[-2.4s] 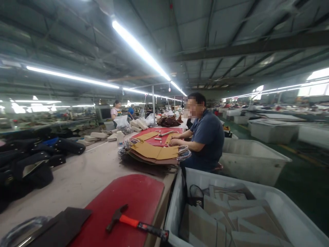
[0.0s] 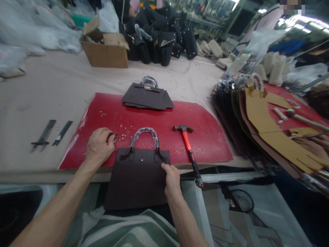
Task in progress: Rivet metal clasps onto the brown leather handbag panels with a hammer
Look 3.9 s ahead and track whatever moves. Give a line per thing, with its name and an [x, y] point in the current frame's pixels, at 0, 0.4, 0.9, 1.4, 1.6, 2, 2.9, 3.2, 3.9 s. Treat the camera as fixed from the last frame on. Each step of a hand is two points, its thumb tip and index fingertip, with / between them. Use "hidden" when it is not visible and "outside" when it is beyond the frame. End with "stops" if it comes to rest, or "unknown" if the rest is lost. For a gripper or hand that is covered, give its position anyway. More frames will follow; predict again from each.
brown leather handbag panel with wrapped handle: [138, 178] [141, 175] [140, 176] [141, 176] [141, 177] [141, 177] [144, 180] [144, 179] [143, 177]
thin metal rivet punch: [112, 135] [111, 134] [111, 135] [105, 140] stops
left hand: [113, 135]/[113, 134] [114, 134]/[114, 134] [112, 137]/[114, 133] [118, 147]/[121, 148] [126, 153]/[126, 153] [126, 153]/[127, 154] [124, 155]/[125, 156] [127, 158]/[127, 156] [126, 158]/[127, 155]
right hand: [162, 164]/[164, 169] [162, 163]/[160, 164] [162, 164]/[160, 163] [161, 166]/[160, 163] [162, 166]/[160, 163] [162, 164]/[160, 162] [170, 163]/[168, 173] [170, 165]/[169, 166] [166, 159]/[166, 160]

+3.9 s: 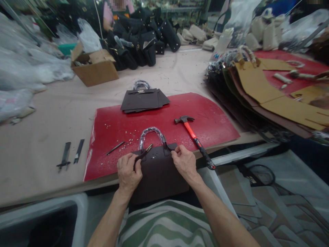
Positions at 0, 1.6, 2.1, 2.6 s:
brown leather handbag panel with wrapped handle: [157, 173] hidden hidden [157, 162]

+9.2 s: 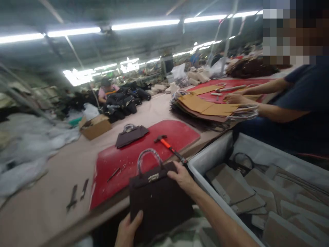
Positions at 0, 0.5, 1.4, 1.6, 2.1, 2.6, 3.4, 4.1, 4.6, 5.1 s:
brown leather handbag panel with wrapped handle: [160, 199] [159, 205] [151, 186] [149, 179] [147, 176] stops
right hand: [166, 173]/[166, 168] [165, 177]/[166, 171] [155, 160]/[158, 161] [153, 156]/[156, 156] stops

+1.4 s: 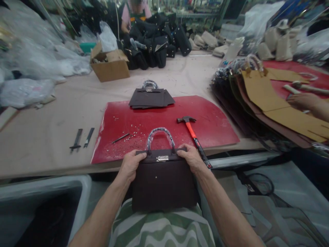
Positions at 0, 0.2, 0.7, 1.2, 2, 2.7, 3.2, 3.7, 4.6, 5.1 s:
brown leather handbag panel with wrapped handle: [163, 180] [162, 169] [160, 163] [160, 163] [160, 164] [160, 163] [160, 163] [160, 163] [163, 165] [155, 151]
left hand: [147, 154]/[144, 154] [147, 146]/[144, 146] [145, 141]/[145, 143] [145, 142]/[145, 142] [145, 142]/[145, 143] [140, 137]/[143, 144] [143, 143]/[144, 143] [143, 143]/[144, 143] [145, 142]/[146, 143] [145, 142]/[145, 139]
right hand: [177, 152]/[179, 152] [176, 144]/[177, 144] [173, 140]/[174, 141] [174, 139]/[174, 141] [175, 141]/[174, 142] [173, 138]/[175, 141] [173, 140]/[174, 141] [173, 140]/[174, 141] [176, 139]/[175, 142] unknown

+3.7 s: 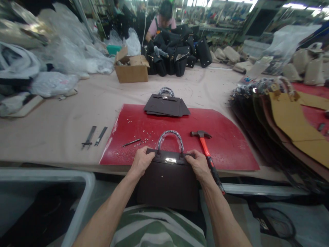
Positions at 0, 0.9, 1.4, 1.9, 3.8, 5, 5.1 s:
brown leather handbag panel with wrapped handle: [169, 178] [173, 183] [165, 164] [158, 182] hidden hidden hidden
brown leather handbag panel with clasp: [164, 105] [164, 105] [164, 105] [164, 105] [164, 105] [165, 110] [163, 112]
left hand: [154, 153]/[155, 153] [156, 153]/[156, 153] [157, 153]/[156, 150] [135, 178]/[140, 166] [115, 137]/[116, 134] [161, 100]/[158, 101] unknown

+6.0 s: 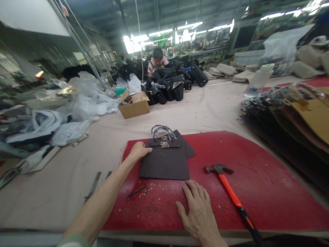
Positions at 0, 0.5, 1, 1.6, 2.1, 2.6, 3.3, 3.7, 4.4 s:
brown leather handbag panel with clasp: [164, 159] [161, 167] [176, 238] outside [177, 244] [178, 242] [179, 242] [179, 243] [184, 241]
left hand: [151, 150]/[145, 148] [147, 150]/[143, 147] [151, 208]/[147, 200] [152, 220]/[154, 213] [148, 213]/[151, 209] [152, 209]/[155, 199] [152, 213]/[154, 202] [152, 218]/[155, 206] [151, 216]/[156, 205]
right hand: [183, 199]/[182, 185] [187, 199]/[189, 187] [203, 219]/[200, 205] outside [180, 217]/[177, 201] [179, 213]/[178, 199] [174, 213]/[174, 205] [172, 214]/[173, 210] [169, 207]/[168, 203]

